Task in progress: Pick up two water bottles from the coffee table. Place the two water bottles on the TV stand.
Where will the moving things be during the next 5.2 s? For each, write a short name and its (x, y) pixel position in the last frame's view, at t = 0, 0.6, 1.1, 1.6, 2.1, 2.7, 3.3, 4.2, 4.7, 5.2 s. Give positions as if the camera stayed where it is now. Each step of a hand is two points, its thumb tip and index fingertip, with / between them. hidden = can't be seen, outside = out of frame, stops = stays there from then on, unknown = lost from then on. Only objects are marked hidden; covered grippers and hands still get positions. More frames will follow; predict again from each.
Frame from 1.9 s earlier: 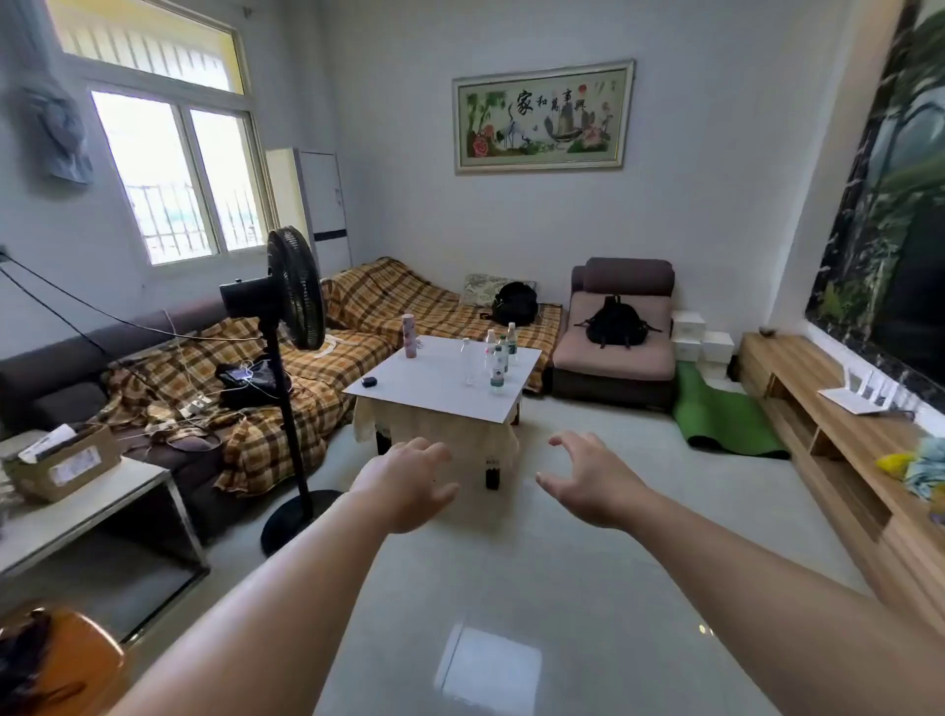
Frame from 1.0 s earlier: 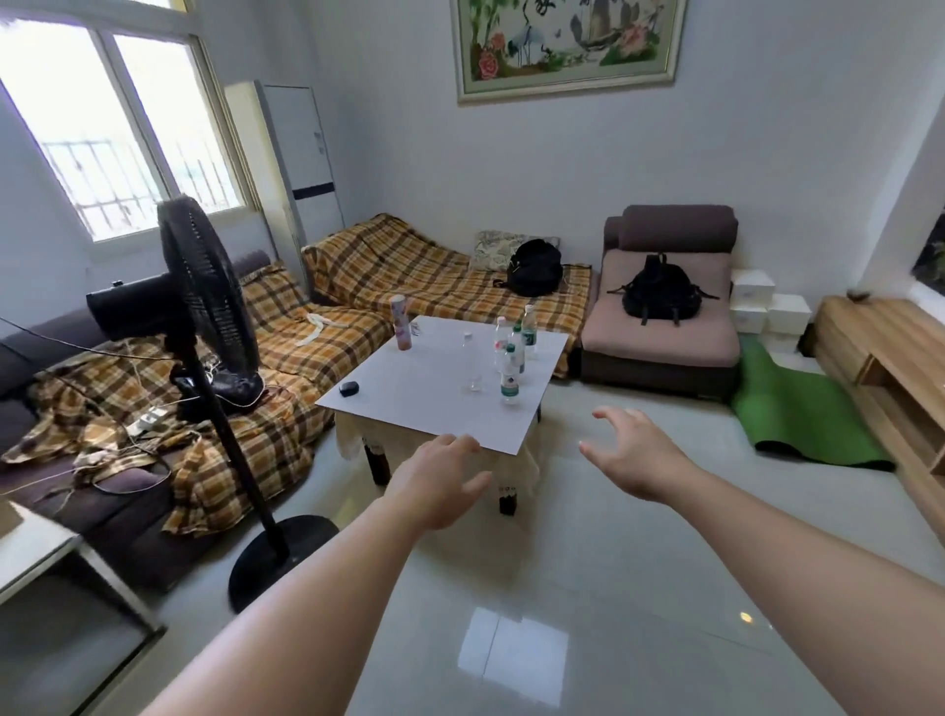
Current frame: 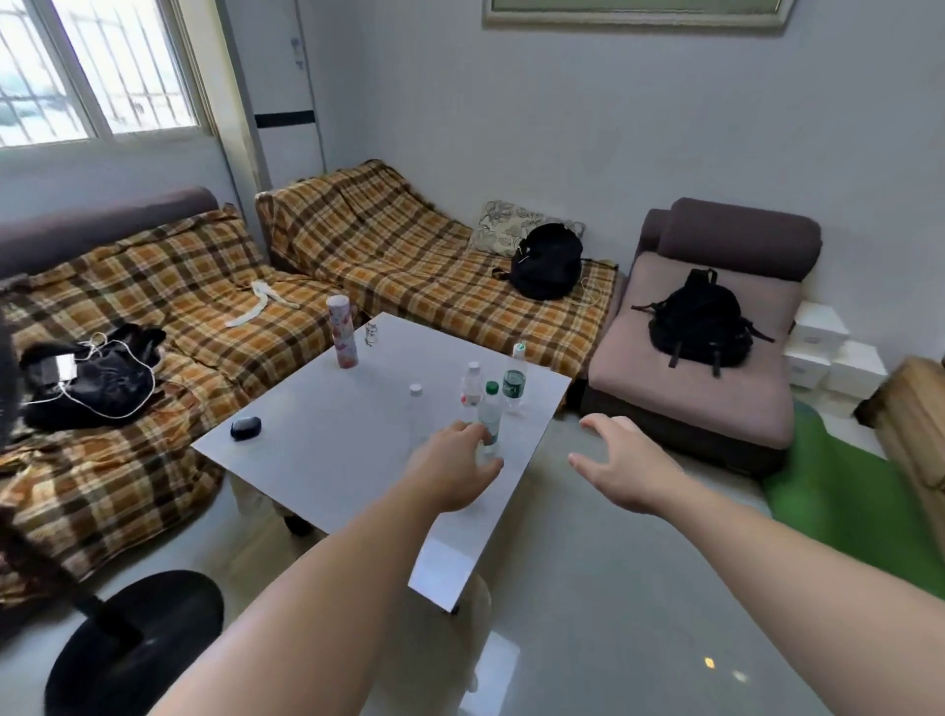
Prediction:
green-capped water bottle with white and green label: (489, 416) (489, 416) (489, 416) (489, 416) (481, 413) (522, 387) (809, 419) outside outside outside
white-capped water bottle with red label: (471, 393) (471, 393) (471, 393) (471, 393) (475, 394) (568, 374) (934, 476) outside outside outside
left hand: (506, 457)/(491, 436) (506, 353)/(491, 350) (495, 360)/(486, 358) (494, 384)/(495, 384) (474, 393)/(478, 390) (543, 361)/(541, 354) (835, 400)/(842, 398) outside outside outside
right hand: (566, 450)/(580, 417) (546, 334)/(548, 322) (502, 331)/(500, 323) (478, 359)/(469, 355) (485, 369)/(475, 370) (582, 352)/(580, 345) outside outside outside unknown

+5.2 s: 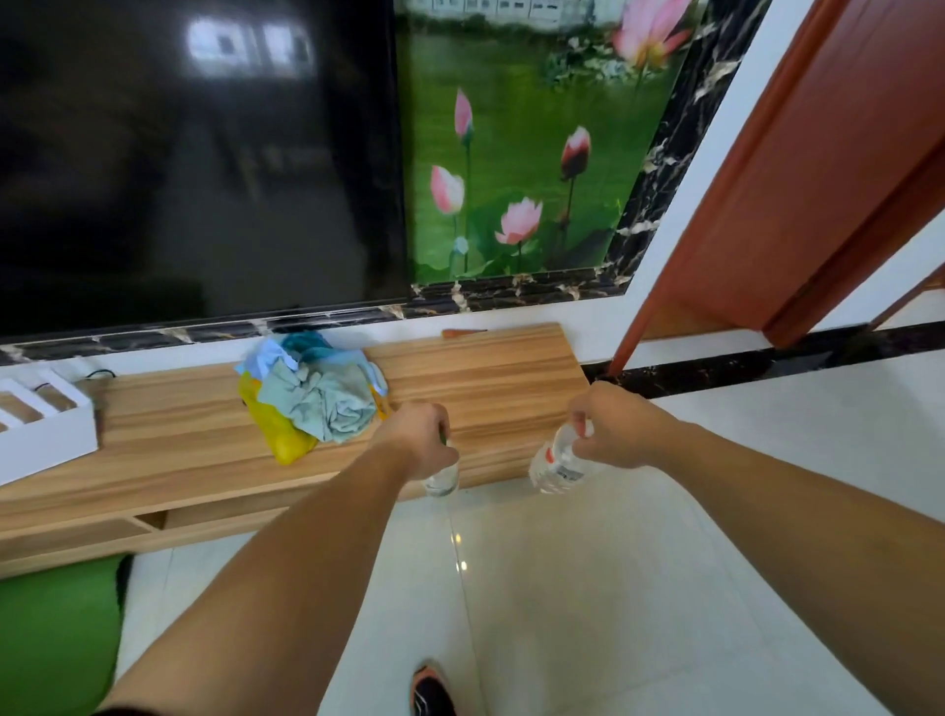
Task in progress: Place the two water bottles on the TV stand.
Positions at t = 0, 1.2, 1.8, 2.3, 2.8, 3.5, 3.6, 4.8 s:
green-capped water bottle with white and green label: (442, 469) (503, 323) (492, 317) (490, 318) (486, 318) (502, 276) (502, 276) hidden
white-capped water bottle with red label: (563, 459) (572, 329) (552, 322) (532, 311) (529, 309) (549, 270) (549, 270) hidden
left hand: (449, 451)/(445, 442) (505, 321)/(506, 313) (498, 314)/(496, 311) (489, 313)/(489, 311) (491, 311)/(486, 308) (493, 218)/(492, 218) (486, 208)/(484, 207) outside
right hand: (579, 441)/(581, 437) (575, 327)/(577, 320) (560, 329)/(557, 320) (539, 315)/(532, 307) (534, 312)/(527, 305) (534, 200)/(537, 207) (524, 191)/(527, 198) (770, 607)/(711, 612)

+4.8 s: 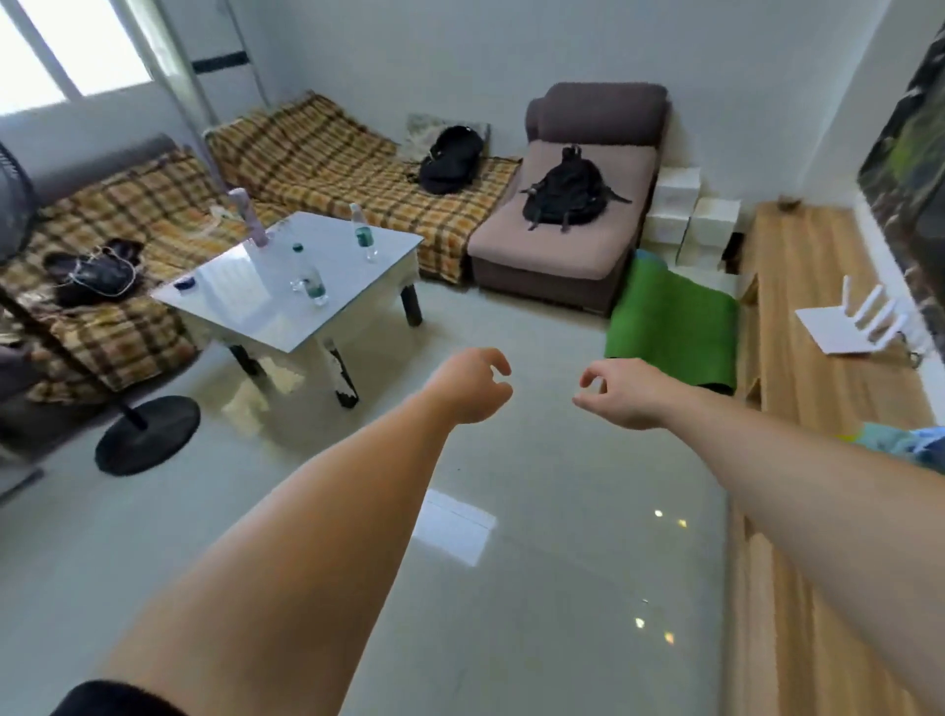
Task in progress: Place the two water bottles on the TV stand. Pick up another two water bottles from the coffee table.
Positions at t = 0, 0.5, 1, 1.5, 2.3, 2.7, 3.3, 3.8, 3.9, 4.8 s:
left hand: (506, 381)/(508, 368) (199, 469)/(217, 447) (221, 373)/(228, 357) (232, 308)/(238, 297) (212, 232)/(217, 226) (261, 198)/(263, 195) (278, 185)/(279, 185) (295, 180)/(296, 182) (302, 182)/(303, 184) (302, 208)/(303, 212)
right hand: (570, 392)/(582, 384) (307, 442)/(330, 416) (305, 330)/(323, 318) (306, 287)/(316, 272) (277, 221)/(286, 214) (309, 197)/(313, 192) (325, 182)/(326, 180) (333, 184)/(334, 184) (337, 186)/(338, 185) (347, 208)/(344, 211)

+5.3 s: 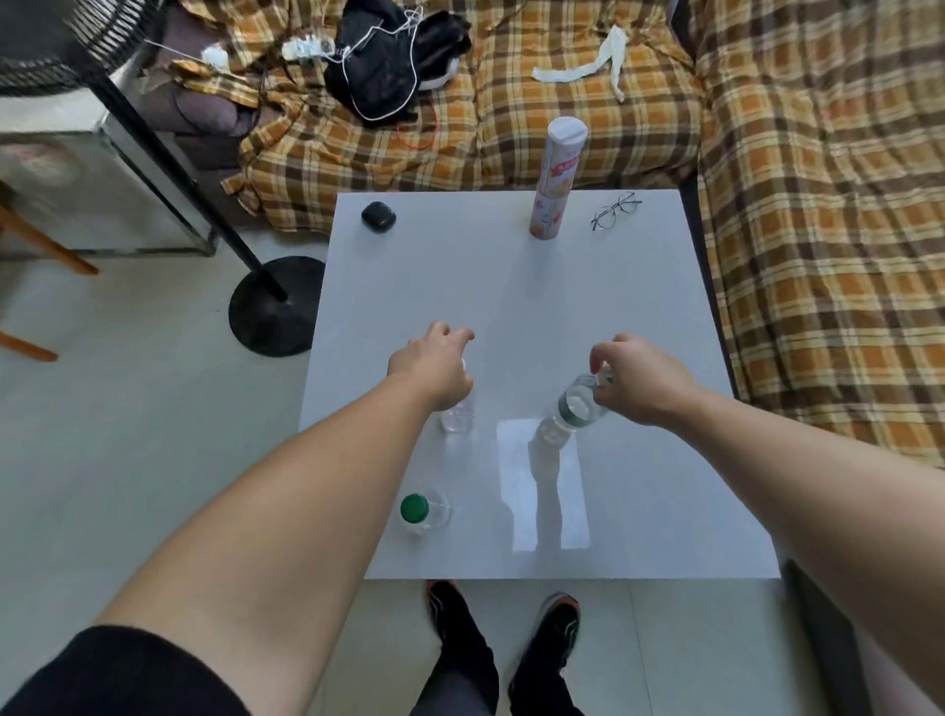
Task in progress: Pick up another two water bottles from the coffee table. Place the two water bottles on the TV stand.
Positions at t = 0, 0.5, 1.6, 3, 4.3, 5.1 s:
clear unlabeled water bottle with white cap: (456, 409) (458, 410) (439, 546) hidden hidden hidden
water bottle with dark green label and white-green cap: (579, 406) (565, 396) (538, 429) hidden hidden hidden
left hand: (459, 363)/(467, 329) (456, 378)/(465, 363) (424, 575)/(397, 578) unknown
right hand: (599, 382)/(594, 368) (577, 363)/(574, 352) (430, 443)/(398, 419) unknown

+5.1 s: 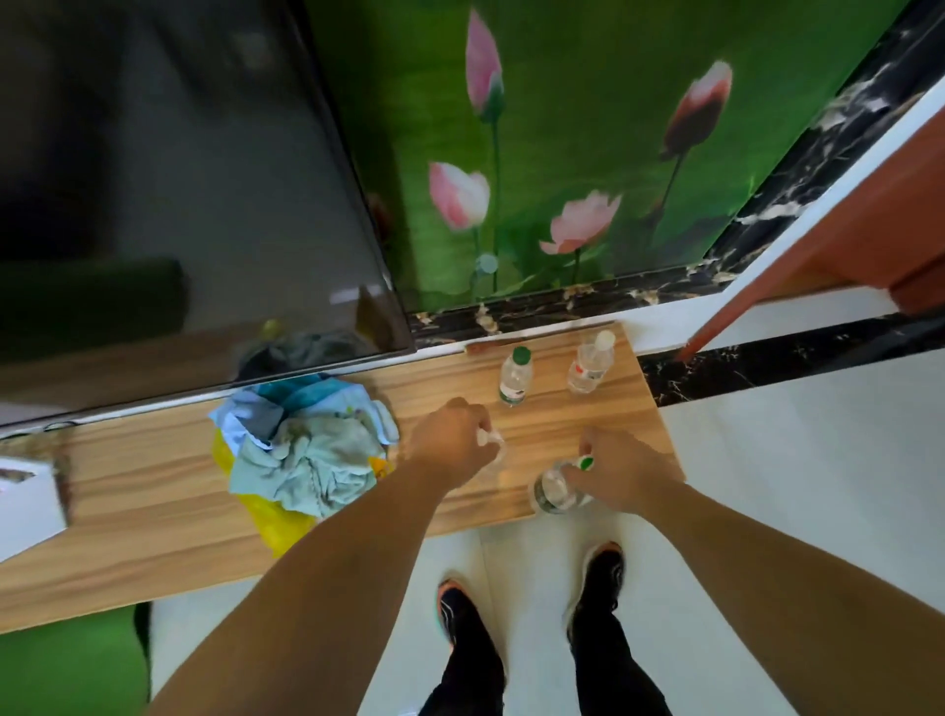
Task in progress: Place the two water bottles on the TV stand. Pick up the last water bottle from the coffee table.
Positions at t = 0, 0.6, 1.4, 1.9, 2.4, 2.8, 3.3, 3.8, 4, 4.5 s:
clear unlabeled water bottle with white cap: (489, 452) (576, 398) (578, 357) (574, 365) (577, 356) (573, 361) (568, 367) (568, 367) (568, 367) hidden
water bottle with dark green label and white-green cap: (561, 486) (652, 424) (656, 354) (634, 358) (631, 348) (635, 349) (635, 349) (635, 349) hidden hidden
left hand: (500, 445)/(487, 430) (592, 383)/(581, 373) (585, 349)/(577, 336) (571, 368)/(577, 348) (586, 360)/(578, 330) (599, 331)/(595, 312) (532, 219)/(523, 204) (349, 386)/(303, 349) outside unknown
right hand: (560, 463)/(583, 457) (653, 410)/(669, 402) (653, 335)/(666, 333) (642, 347)/(643, 335) (640, 346)/(641, 321) (668, 312)/(669, 285) (576, 202)/(586, 198) (423, 291)/(443, 277) (321, 506)/(325, 456) unknown

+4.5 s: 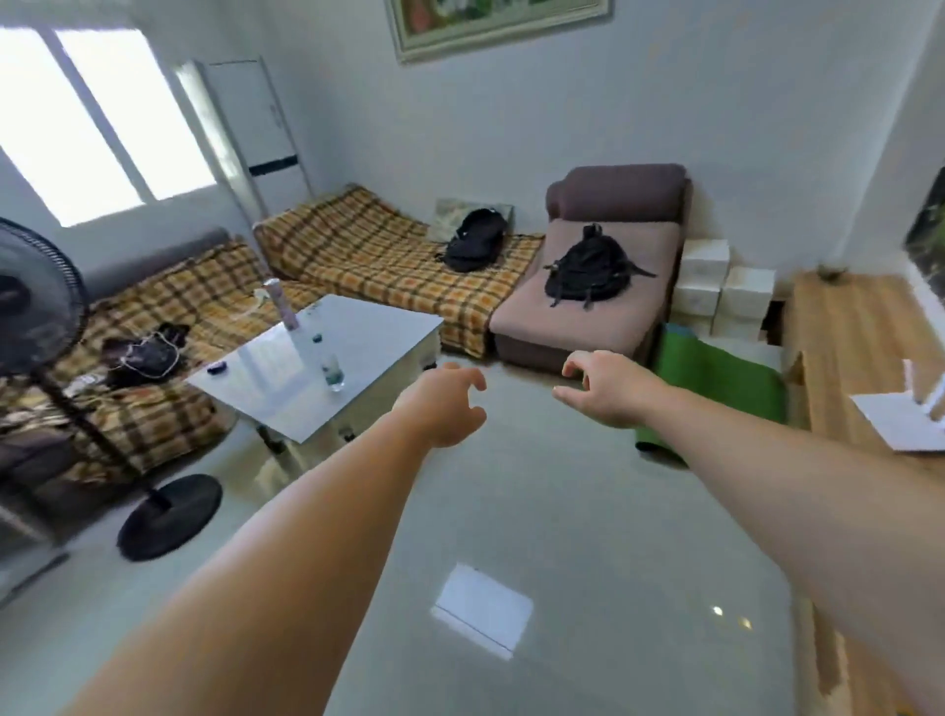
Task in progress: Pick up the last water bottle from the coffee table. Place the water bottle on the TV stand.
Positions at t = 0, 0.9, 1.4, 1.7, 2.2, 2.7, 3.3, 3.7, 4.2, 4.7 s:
green-capped water bottle with white and green label: (329, 363) (329, 363) (329, 363) (329, 363) (329, 363) (329, 363) (323, 365) (319, 339) (372, 331) (374, 428)
left hand: (481, 408)/(485, 384) (217, 429)/(227, 413) (258, 357)/(262, 348) (257, 346)/(261, 340) (243, 323)/(246, 319) (273, 330)/(276, 330) (264, 347)/(268, 349) (271, 322)/(276, 322) (340, 307)/(351, 306) (362, 366)/(381, 367)
right hand: (551, 390)/(564, 375) (281, 399)/(298, 380) (311, 337)/(319, 329) (307, 333)/(311, 327) (294, 314)/(302, 311) (306, 324)/(312, 324) (313, 341)/(318, 340) (312, 315)/(319, 312) (363, 307)/(367, 305) (360, 389)/(361, 391)

